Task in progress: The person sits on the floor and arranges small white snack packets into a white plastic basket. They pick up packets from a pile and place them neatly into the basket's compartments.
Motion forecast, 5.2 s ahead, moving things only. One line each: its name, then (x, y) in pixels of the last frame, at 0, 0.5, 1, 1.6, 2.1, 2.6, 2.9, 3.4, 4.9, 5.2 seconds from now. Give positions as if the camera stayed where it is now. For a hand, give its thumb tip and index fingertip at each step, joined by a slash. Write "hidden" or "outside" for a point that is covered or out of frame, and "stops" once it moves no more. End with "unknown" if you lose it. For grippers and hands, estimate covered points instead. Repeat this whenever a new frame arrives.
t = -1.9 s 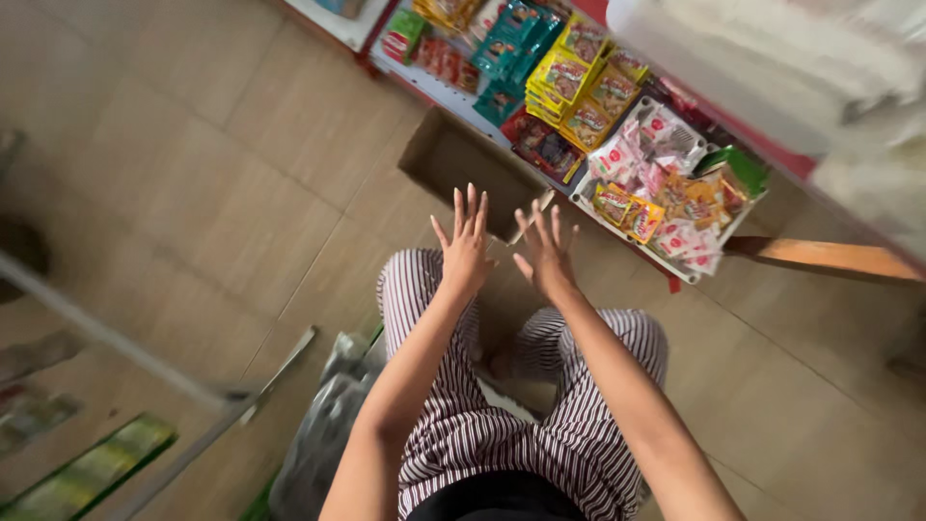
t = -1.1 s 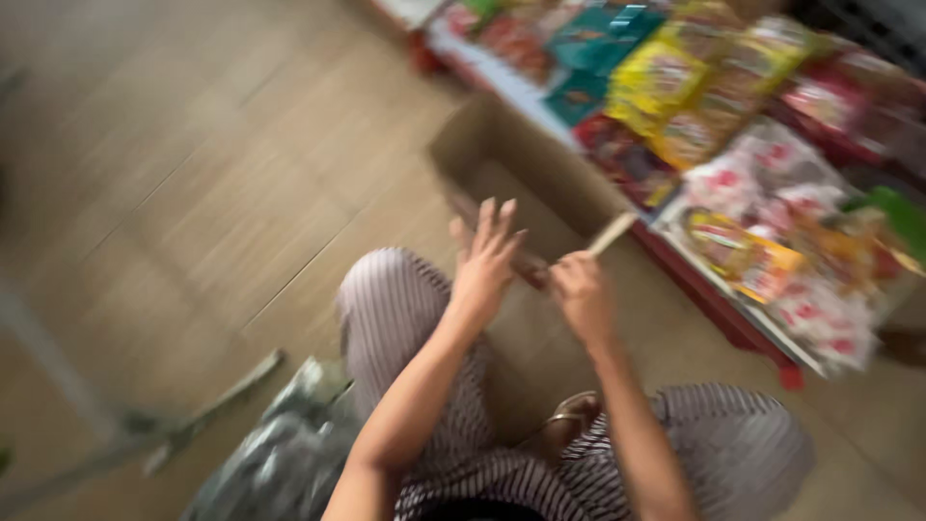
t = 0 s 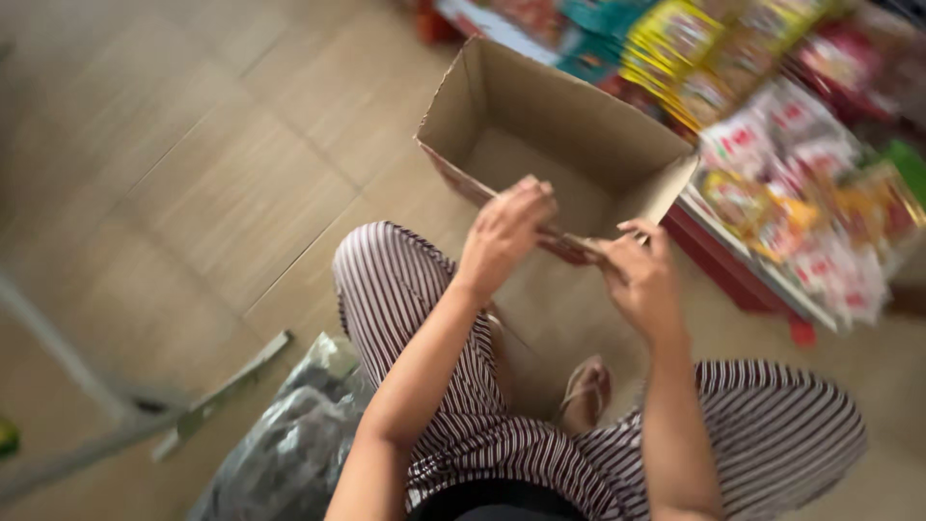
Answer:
Mi Goreng cardboard box: (557, 152) (754, 237) (728, 213) (614, 235) (649, 250) (647, 247) (708, 267) stops
white plastic basket: (770, 174) (770, 174) (770, 174) (770, 174) (770, 174) (770, 174) (770, 174) (770, 174) (624, 215) (614, 221)
yellow and orange seasoning sachets: (764, 217) (764, 217) (764, 217) (764, 217) (764, 217) (764, 217) (764, 217) (764, 217) (619, 264) (604, 269)
left hand: (537, 240)/(549, 206) (561, 180)/(529, 131) (483, 159)/(487, 140) (519, 213)/(507, 195) (542, 216)/(548, 188) (572, 238)/(558, 177) (629, 252)/(607, 187) (595, 218)/(602, 166) (540, 209)/(551, 193) (539, 219)/(548, 197)
right hand: (598, 259)/(593, 240) (787, 335)/(799, 329) (803, 294)/(801, 274) (644, 254)/(688, 241) (651, 293)/(703, 282) (637, 283)/(678, 262) (654, 250)/(706, 243) (699, 227)/(727, 202) (591, 302)/(582, 280) (582, 291)/(572, 279)

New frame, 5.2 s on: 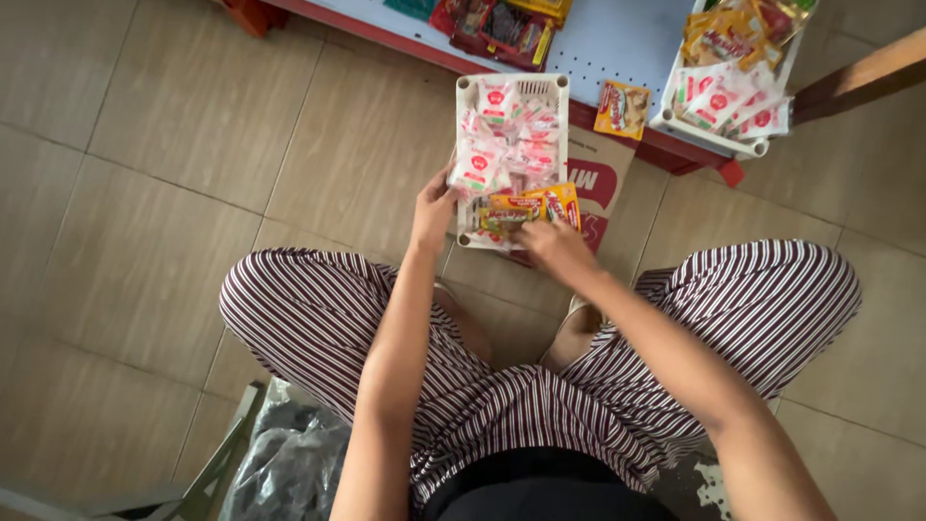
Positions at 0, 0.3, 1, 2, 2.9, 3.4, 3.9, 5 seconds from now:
yellow and orange seasoning sachets: (531, 211) (530, 210) (534, 204) (603, 113) (767, 28) stops
orange seasoning sachet: (622, 110) (622, 110) (622, 110) (607, 83) hidden hidden hidden hidden
bunch of white snack packets: hidden hidden hidden hidden hidden hidden (537, 168) (604, 90)
left hand: (459, 189)/(459, 163) (454, 189)/(464, 141) (495, 168)/(495, 125) (514, 185)/(508, 149) (507, 185)/(500, 143) (488, 188)/(454, 144) (465, 171)/(463, 144) (487, 175)/(461, 144)
right hand: (528, 239)/(513, 232) (528, 215)/(568, 168) (539, 195)/(537, 184) (612, 123)/(632, 122) (756, 57)/(799, 23) (520, 214)/(547, 125) (533, 193)/(524, 164) (582, 127)/(614, 67)

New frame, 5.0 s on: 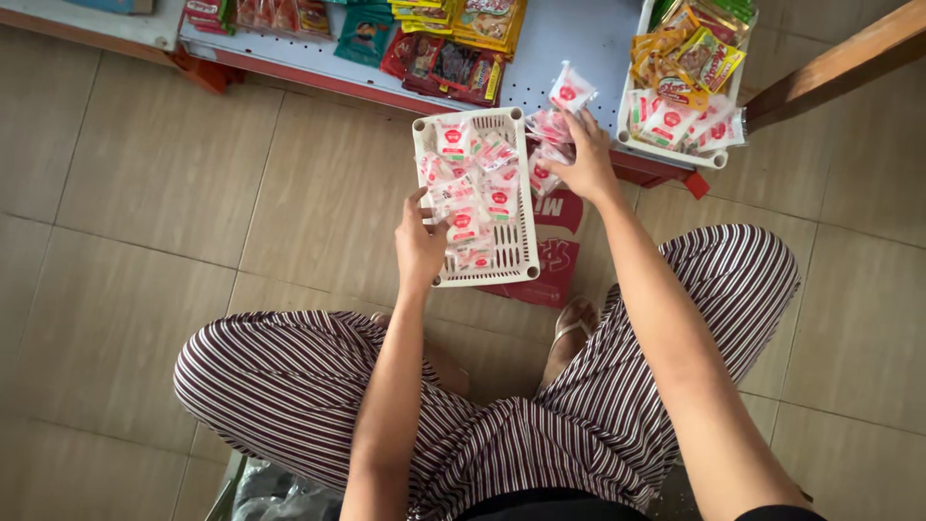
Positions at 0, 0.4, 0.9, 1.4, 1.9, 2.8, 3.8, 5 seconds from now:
bunch of white snack packets: (557, 130) (544, 164) stops
handful of white snack packets: (460, 214) (467, 196) (558, 136) (565, 110) (573, 94) (566, 108) stops
white packet with red logo: (453, 137) (453, 137) (453, 137) (453, 137) (453, 137) (452, 146) (366, 177) (365, 182)
left hand: (453, 218)/(425, 189) (449, 204)/(429, 179) (473, 212)/(469, 195) (467, 214)/(467, 203) (428, 195)/(432, 177) (397, 188)/(407, 174) (371, 179)/(374, 176) (357, 175)/(371, 176)
right hand: (542, 164)/(566, 107) (524, 181)/(534, 140) (556, 156)/(576, 126) (560, 122)/(587, 88) (540, 181)/(543, 129) (460, 162)/(481, 126) (486, 152)/(487, 125) (483, 202)/(483, 164)

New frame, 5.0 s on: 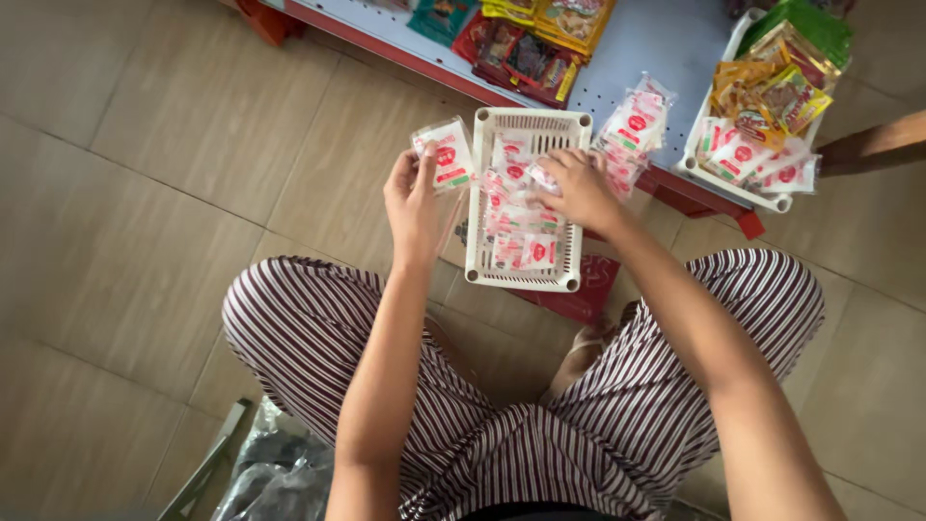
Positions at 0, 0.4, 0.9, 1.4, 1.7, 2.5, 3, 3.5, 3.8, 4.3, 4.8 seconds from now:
white packet with red logo: (444, 156) (442, 156) (449, 157) (474, 167) (522, 183) (533, 194) (517, 165) (394, 148) (395, 149) (414, 150) (433, 158)
white packet with red logo: hidden hidden (523, 180) (544, 206) (567, 205) (579, 190) (610, 155) (522, 123) (513, 119) (516, 116) (506, 122)
left hand: (428, 149)/(439, 153) (423, 148)/(435, 154) (434, 151)/(442, 153) (460, 160)/(465, 158) (502, 178)/(512, 173) (531, 195)/(534, 187) (512, 158)/(518, 146) (387, 145)/(394, 129) (388, 148)/(395, 135) (410, 147)/(419, 134) (426, 151)/(440, 140)
right hand: (533, 200)/(540, 162) (518, 175)/(522, 131) (530, 183)/(531, 170) (565, 212)/(578, 203) (586, 202)/(592, 186) (605, 177)/(601, 173) (641, 149)/(633, 144) (534, 115)/(533, 109) (521, 113)/(520, 111) (528, 109)/(527, 101) (537, 105)/(543, 83)

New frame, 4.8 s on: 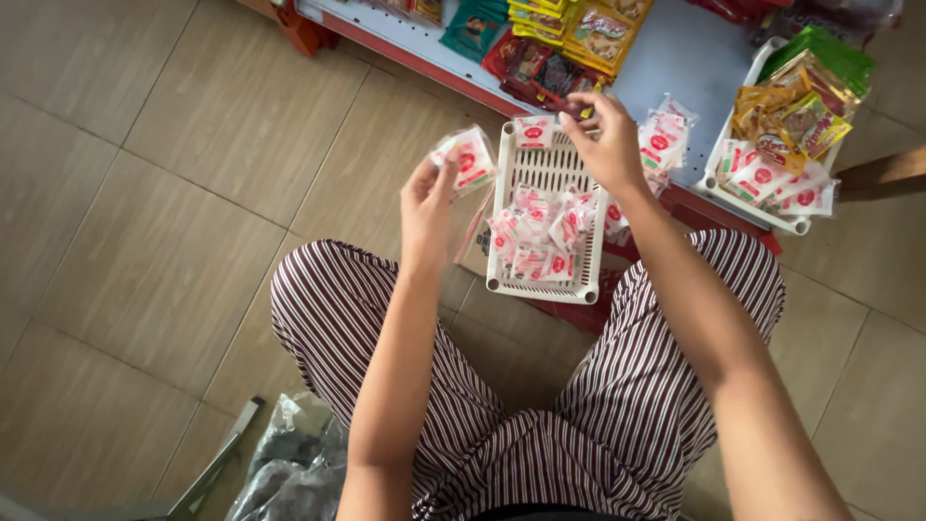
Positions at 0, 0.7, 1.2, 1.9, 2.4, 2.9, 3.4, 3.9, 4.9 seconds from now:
white packet with red logo: (464, 161) (543, 198) (545, 143) (534, 137) stops
white packet with red logo: hidden hidden hidden (566, 224) (566, 224) (566, 224) (566, 224) (577, 221) (578, 242)
left hand: (454, 155)/(467, 145) (519, 179)/(527, 174) (471, 160)/(498, 164) (476, 161)/(502, 165) (476, 163)/(502, 167) (476, 164)/(503, 170) (476, 164)/(502, 169) (487, 166)/(508, 172) (547, 218)/(558, 210)
right hand: (561, 117)/(568, 97) (560, 185)/(559, 177) (559, 142)/(558, 140) (543, 133)/(557, 127) (539, 147)/(555, 104) (529, 159)/(550, 99) (526, 162)/(560, 88) (574, 230)/(577, 186) (598, 238)/(589, 229)

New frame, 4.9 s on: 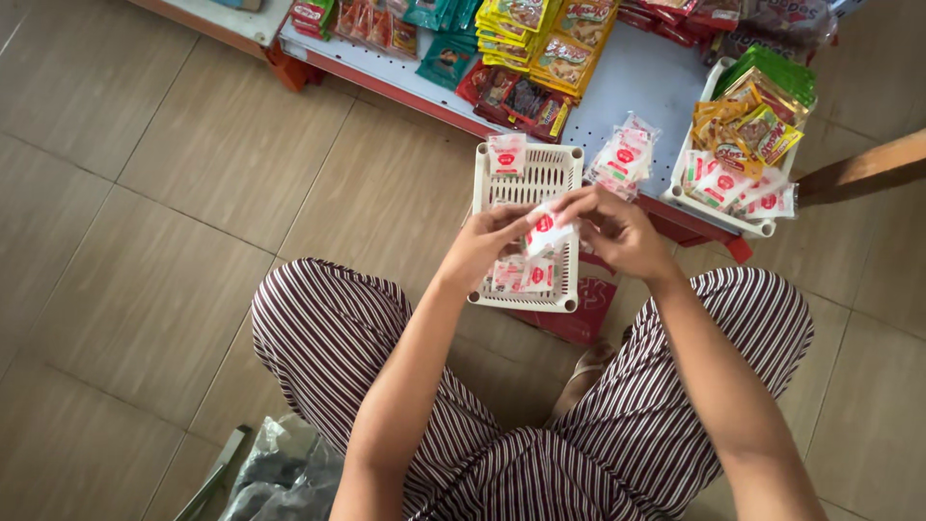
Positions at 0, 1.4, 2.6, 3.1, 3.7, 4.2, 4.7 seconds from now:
white packet with red logo: (548, 226) (548, 177) (550, 139) (549, 149) stops
left hand: (526, 216)/(537, 210) (503, 188)/(508, 185) (478, 181)/(498, 184) (480, 183)/(499, 187) (489, 188)/(501, 187) (543, 227)/(535, 202) (535, 211)/(530, 207)
right hand: (572, 229)/(563, 220) (564, 177)/(560, 175) (562, 132)/(576, 123) (569, 149)/(585, 128) (556, 217)/(561, 210) (577, 208)/(571, 204) (568, 199)/(564, 196)

